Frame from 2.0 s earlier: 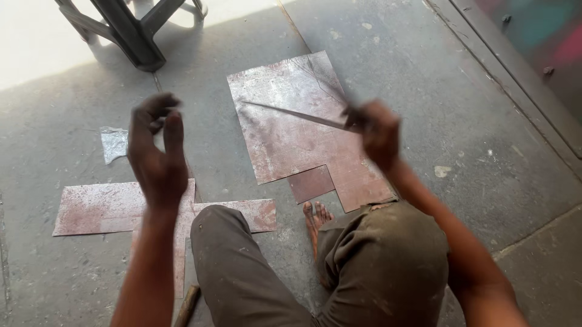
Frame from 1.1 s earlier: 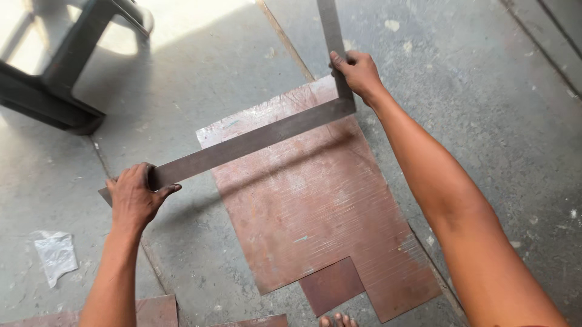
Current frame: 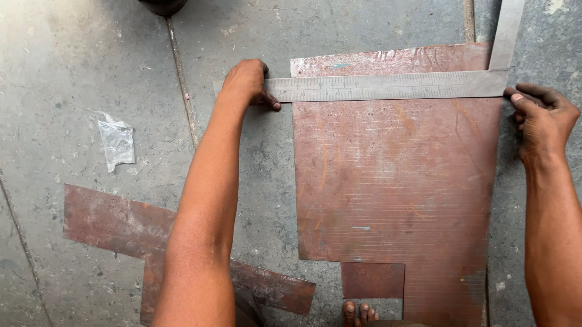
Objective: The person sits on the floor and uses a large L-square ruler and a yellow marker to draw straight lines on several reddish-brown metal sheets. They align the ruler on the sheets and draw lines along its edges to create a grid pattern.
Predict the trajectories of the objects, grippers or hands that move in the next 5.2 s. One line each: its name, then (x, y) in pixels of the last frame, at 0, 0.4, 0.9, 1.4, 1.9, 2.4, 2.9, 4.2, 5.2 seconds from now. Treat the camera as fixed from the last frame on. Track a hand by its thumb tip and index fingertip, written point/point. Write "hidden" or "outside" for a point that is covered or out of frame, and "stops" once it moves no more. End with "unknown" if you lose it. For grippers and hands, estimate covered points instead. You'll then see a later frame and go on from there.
steel L-square ruler: (368, 87) (369, 87) (369, 88) (371, 89) (369, 86) (224, 176) (155, 207) (204, 189) outside
large notched reddish-brown metal sheet: (396, 163) (396, 163) (396, 163) (396, 163) (396, 163) (376, 145) (383, 168) (348, 146) (313, 213)
left hand: (280, 112)/(263, 83) (281, 113)/(264, 84) (282, 112)/(265, 86) (280, 112)/(264, 83) (279, 110)/(264, 78) (198, 247)/(173, 243) (182, 291)/(164, 291) (188, 268)/(166, 276) outside
right hand: (512, 90)/(517, 78) (516, 89)/(523, 80) (510, 92)/(519, 82) (502, 91)/(518, 78) (514, 110)/(523, 96) (454, 287)/(473, 281) (478, 275)/(467, 269) (461, 139)/(472, 137) (348, 275)/(351, 270)

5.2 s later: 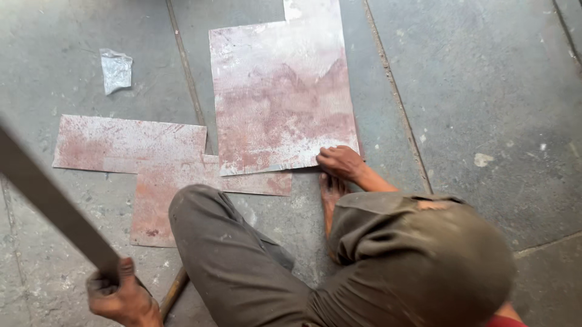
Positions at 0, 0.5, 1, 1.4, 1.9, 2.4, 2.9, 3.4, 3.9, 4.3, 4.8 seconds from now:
steel L-square ruler: (41, 195) (315, 119) (341, 81) (308, 85) (328, 87) (330, 87) (332, 98) (333, 100) (336, 103) (339, 108) (341, 116)
left hand: (132, 258)/(120, 268) (229, 182)/(208, 168) (232, 93)/(235, 85) (266, 202)/(265, 178) (262, 177)/(262, 170) (254, 178)/(259, 170) (254, 181)/(258, 178) (256, 185)/(259, 176) (255, 184)/(257, 178) (256, 175)/(259, 174) (260, 174)/(259, 176)
right hand: (319, 159)/(321, 154) (459, 38)/(423, 67) (428, 98)/(429, 105) (323, 175)/(326, 169) (350, 170)/(353, 146) (398, 159)/(405, 143) (347, 181)/(328, 159) (342, 176)/(330, 162) stops

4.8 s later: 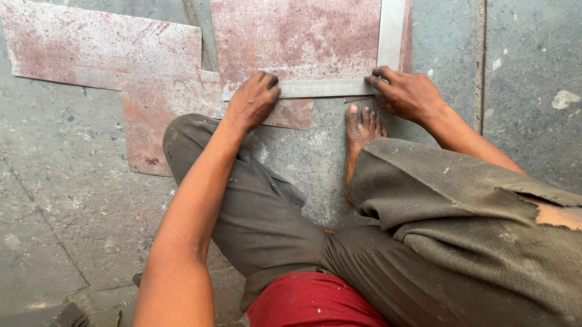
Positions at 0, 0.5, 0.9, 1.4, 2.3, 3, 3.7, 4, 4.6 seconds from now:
steel L-square ruler: (393, 11) (394, 18) (397, 18) (396, 4) (397, 16) (398, 8) outside outside outside
left hand: (274, 90)/(272, 92) (273, 95)/(275, 92) (274, 99)/(278, 93) (269, 104)/(275, 93) (271, 108)/(274, 99) (268, 111)/(274, 100) (347, 48)/(351, 3) (363, 50)/outside (363, 36)/outside
right hand: (378, 99)/(369, 77) (378, 101)/(370, 77) (379, 100)/(372, 79) (378, 101)/(371, 80) (381, 101)/(372, 83) (380, 106)/(368, 85) (455, 57)/(457, 48) (449, 60)/(446, 54) outside

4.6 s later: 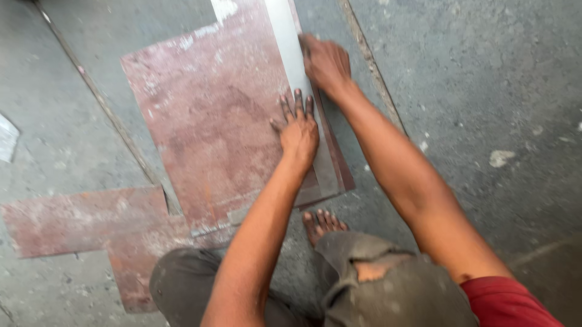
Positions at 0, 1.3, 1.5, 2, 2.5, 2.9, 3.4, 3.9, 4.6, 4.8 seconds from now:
steel L-square ruler: (298, 82) (301, 77) (301, 73) (300, 73) (310, 84) (294, 73) (229, 167) (212, 176) (227, 174) (224, 171)
yellow marker: hidden hidden hidden (304, 27) (353, 182) hidden hidden hidden hidden (333, 179)
left hand: (308, 125)/(308, 94) (310, 119)/(311, 92) (307, 124)/(309, 90) (307, 123)/(312, 87) (304, 125)/(303, 98) (263, 207)/(248, 194) (248, 189)/(212, 160) (210, 194)/(188, 178) (188, 201)/(169, 182) (188, 200)/(168, 183)
right hand: (302, 46)/(296, 32) (331, 123)/(323, 106) (356, 204)/(347, 190) (303, 30)/(295, 17) (356, 188)/(351, 174) (303, 190)/(287, 176) (352, 180)/(347, 176) (345, 121)/(340, 111) (317, 172)/(313, 166) (333, 179)/(330, 168)

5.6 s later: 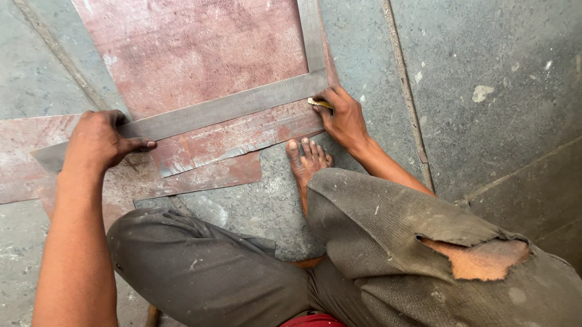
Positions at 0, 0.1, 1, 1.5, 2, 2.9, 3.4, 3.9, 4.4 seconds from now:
steel L-square ruler: (193, 117) (192, 118) (194, 117) (195, 116) (199, 116) (198, 119) (198, 119) (197, 121) (200, 126)
yellow marker: (319, 104) (318, 103) (316, 106) (312, 103) (314, 103) (317, 103) (318, 110) (314, 110) (304, 132)
left hand: (152, 147)/(123, 125) (152, 147)/(124, 126) (153, 147)/(124, 129) (156, 148)/(126, 125) (157, 147)/(128, 127) (156, 149)/(126, 128) (158, 149)/(128, 127) (156, 151)/(127, 130) (136, 162)/(111, 139)
right hand: (317, 107)/(317, 98) (316, 108)/(317, 99) (313, 109)/(311, 101) (315, 106)/(314, 103) (322, 133)/(315, 128) (317, 107)/(315, 101) (315, 116)/(311, 109) (316, 116)/(312, 115) (304, 134)/(304, 129)

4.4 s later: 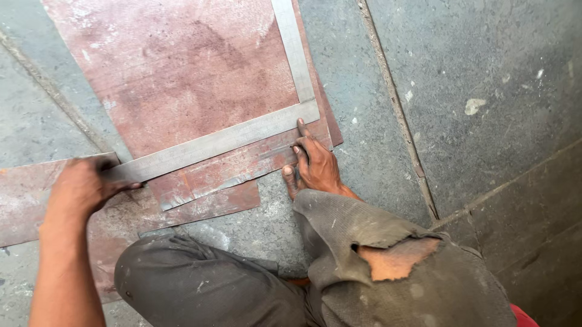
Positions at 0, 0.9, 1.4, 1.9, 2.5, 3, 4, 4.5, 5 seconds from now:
steel L-square ruler: (198, 149) (213, 134) (218, 133) (218, 132) (218, 132) (218, 132) (173, 150) (177, 153) (172, 153)
yellow marker: (297, 148) (272, 140) (182, 164) (183, 162) (190, 156) (226, 134) (309, 82) (314, 133) (280, 136)
left hand: (140, 186)/(116, 165) (151, 172)/(131, 155) (163, 168)/(136, 148) (166, 167)/(139, 147) (166, 166)/(140, 145) (166, 166)/(141, 147) (160, 177)/(127, 160) (162, 178)/(129, 164) (166, 176)/(133, 158)
right hand: (298, 150)/(297, 145) (271, 146)/(264, 138) (185, 169)/(180, 161) (188, 167)/(184, 159) (194, 167)/(191, 164) (207, 167)/(213, 166) (309, 84)/(307, 83) (309, 138)/(307, 129) (281, 141)/(278, 135)

